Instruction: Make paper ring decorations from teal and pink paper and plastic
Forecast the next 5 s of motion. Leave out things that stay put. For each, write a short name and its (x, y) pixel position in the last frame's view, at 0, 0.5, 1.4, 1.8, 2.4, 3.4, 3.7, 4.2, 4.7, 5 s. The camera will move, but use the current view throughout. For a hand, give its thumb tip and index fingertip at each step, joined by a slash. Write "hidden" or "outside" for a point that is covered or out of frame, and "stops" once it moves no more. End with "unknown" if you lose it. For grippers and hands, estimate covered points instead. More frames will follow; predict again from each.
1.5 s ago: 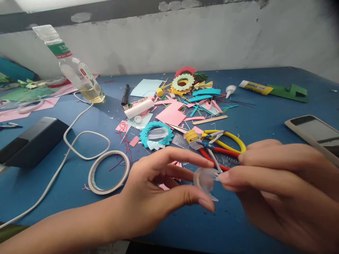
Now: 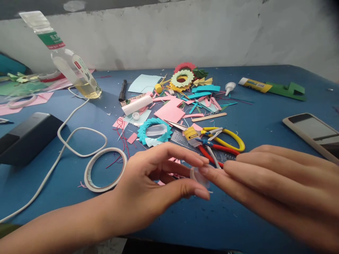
translucent round plastic bottle base: (200, 176) (198, 175) (196, 171) (198, 173) (199, 168) (200, 183) (200, 176) (198, 167) (195, 163) (195, 161)
left hand: (207, 194)/(203, 170) (207, 187)/(202, 174) (201, 189)/(198, 169) (199, 190)/(201, 172) (198, 185)/(199, 166) (202, 199)/(210, 185) (197, 190)/(208, 183) (201, 186)/(199, 170) (197, 180)/(196, 171) (198, 181)/(194, 167)
right hand: (240, 187)/(206, 178) (233, 179)/(213, 179) (221, 168)/(207, 172) (232, 189)/(204, 187) (244, 164)/(242, 174) (199, 173)/(204, 175) (201, 168)/(201, 173) (206, 161)/(204, 170) (218, 165)/(217, 175) (219, 164)/(216, 174)

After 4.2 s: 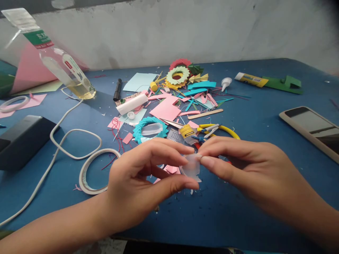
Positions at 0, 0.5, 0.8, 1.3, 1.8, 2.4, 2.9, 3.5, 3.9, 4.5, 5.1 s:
translucent round plastic bottle base: (191, 166) (187, 162) (187, 160) (191, 162) (158, 129) (151, 130) (151, 139) (152, 147) hidden hidden (138, 144)
curved translucent plastic strip: hidden (183, 184) (183, 184) (183, 184) (183, 184) (183, 184) (184, 185) (180, 140) (180, 138) (181, 139) (179, 143)
left hand: (194, 186)/(190, 169) (190, 179)/(188, 171) (190, 181)/(185, 167) (187, 179)/(197, 163) (154, 124)/(159, 121) (160, 132)/(161, 125) (161, 143)/(161, 133) (173, 156)/(174, 140) (174, 129)/(183, 123) (172, 128)/(173, 152) (161, 131)/(161, 143)
right hand: (199, 160)/(197, 169) (212, 163)/(210, 174) (212, 162)/(208, 173) (208, 153)/(203, 157) (211, 134)/(215, 146) (189, 159)/(187, 157) (183, 185)/(180, 186) (169, 138)/(174, 140) (178, 135)/(178, 136) (191, 144)/(184, 165) (190, 152)/(183, 168)

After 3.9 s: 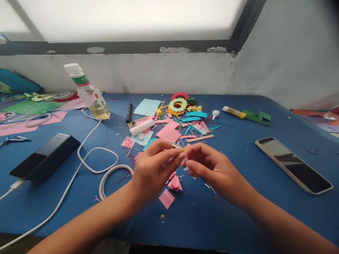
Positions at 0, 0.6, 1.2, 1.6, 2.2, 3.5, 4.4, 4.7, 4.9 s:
translucent round plastic bottle base: hidden hidden (159, 165) (160, 171) hidden (168, 174) (160, 144) (164, 146) (166, 147)
curved translucent plastic strip: (184, 161) (185, 161) (183, 164) (184, 169) (185, 179) (184, 165) (181, 172) stops
left hand: (182, 156)/(188, 154) (179, 154)/(180, 171) (173, 157)/(173, 165) (173, 163)/(170, 172) (189, 188)/(177, 191) (177, 152)/(185, 163) (164, 147)/(165, 139) (170, 148)/(167, 139) (173, 150)/(170, 142)
right hand: (185, 162)/(184, 161) (192, 166)/(188, 180) (192, 172)/(187, 182) (188, 175)/(188, 177) (190, 171)/(182, 174) (190, 168)/(189, 171) (188, 162)/(182, 156) (190, 165)/(180, 151) (188, 162)/(180, 149)

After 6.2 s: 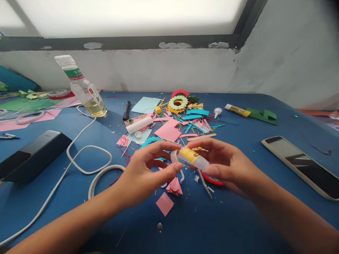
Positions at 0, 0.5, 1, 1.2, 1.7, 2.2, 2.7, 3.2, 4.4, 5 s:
translucent round plastic bottle base: (175, 157) (178, 161) (182, 166) (181, 167) (178, 164) (174, 163) (178, 167) hidden hidden hidden
cut plastic bottle piece with yellow label: (193, 158) (198, 161) (194, 167) (192, 168) (194, 165) (188, 155) (189, 168) (187, 172) (182, 157) (153, 127)
left hand: (182, 165)/(183, 150) (182, 172)/(184, 152) (187, 178)/(190, 155) (187, 178)/(191, 157) (189, 172)/(189, 161) (176, 153)/(183, 162) (183, 157)/(185, 170) (186, 163)/(190, 178) (183, 157)/(191, 162) (155, 127)/(164, 127)
right hand: (202, 171)/(190, 149) (195, 173)/(192, 158) (197, 174)/(192, 171) (197, 176)/(192, 176) (192, 172)/(197, 164) (214, 141)/(198, 147) (194, 163)/(185, 160) (203, 168)/(186, 164) (207, 146)/(200, 138) (196, 165)/(185, 159)

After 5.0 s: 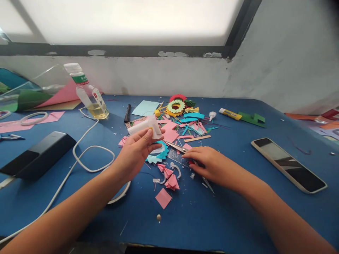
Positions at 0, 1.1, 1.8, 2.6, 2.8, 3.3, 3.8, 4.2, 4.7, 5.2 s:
cut plastic bottle piece with yellow label: (154, 128) (128, 110) (147, 122) (164, 137) (169, 138) (170, 146) (168, 148) (166, 138) stops
translucent plastic half-shell: (157, 150) (157, 150) (165, 144) (178, 134) (180, 129) (178, 135) (177, 137) (176, 131) (178, 133) (177, 134)
yellow-handled pliers: hidden (198, 153) (204, 158) stops
left hand: (156, 129)/(164, 129) (130, 110)/(138, 113) (146, 124)/(156, 125) (166, 143)/(172, 137) (170, 146)/(177, 140) (168, 144)/(178, 151) (166, 144)/(178, 154) (167, 145)/(171, 135) (168, 146)/(175, 133) (169, 148)/(177, 139)
right hand: (192, 163)/(182, 158) (192, 150)/(188, 150) (148, 151)/(145, 144) (173, 141)/(174, 135) (173, 141)/(177, 120) (178, 144)/(179, 136) (177, 144)/(175, 136) (170, 142)/(171, 125) (173, 140)/(171, 127) (173, 140)/(167, 125)

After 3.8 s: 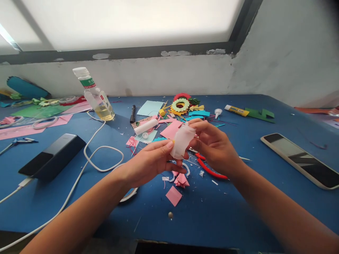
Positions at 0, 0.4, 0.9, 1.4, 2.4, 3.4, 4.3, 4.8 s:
cut plastic bottle piece with yellow label: (180, 145) (176, 135) (177, 136) (177, 136) (180, 143) (174, 148) (174, 147) (180, 152)
translucent plastic half-shell: (187, 133) (185, 128) (187, 130) (186, 131) (188, 134) (179, 141) (179, 142) (185, 147)
left hand: (178, 141)/(189, 150) (177, 142)/(180, 133) (179, 143)/(185, 130) (180, 145)/(187, 136) (182, 148)/(190, 150) (173, 136)/(181, 149) (178, 150)/(178, 157) (184, 154)/(186, 165)
right hand: (189, 140)/(186, 132) (180, 139)/(181, 122) (184, 137)/(180, 124) (184, 137)/(176, 123) (185, 140)/(181, 130) (180, 144)/(174, 134) (176, 147)/(171, 136) (187, 147)/(177, 143)

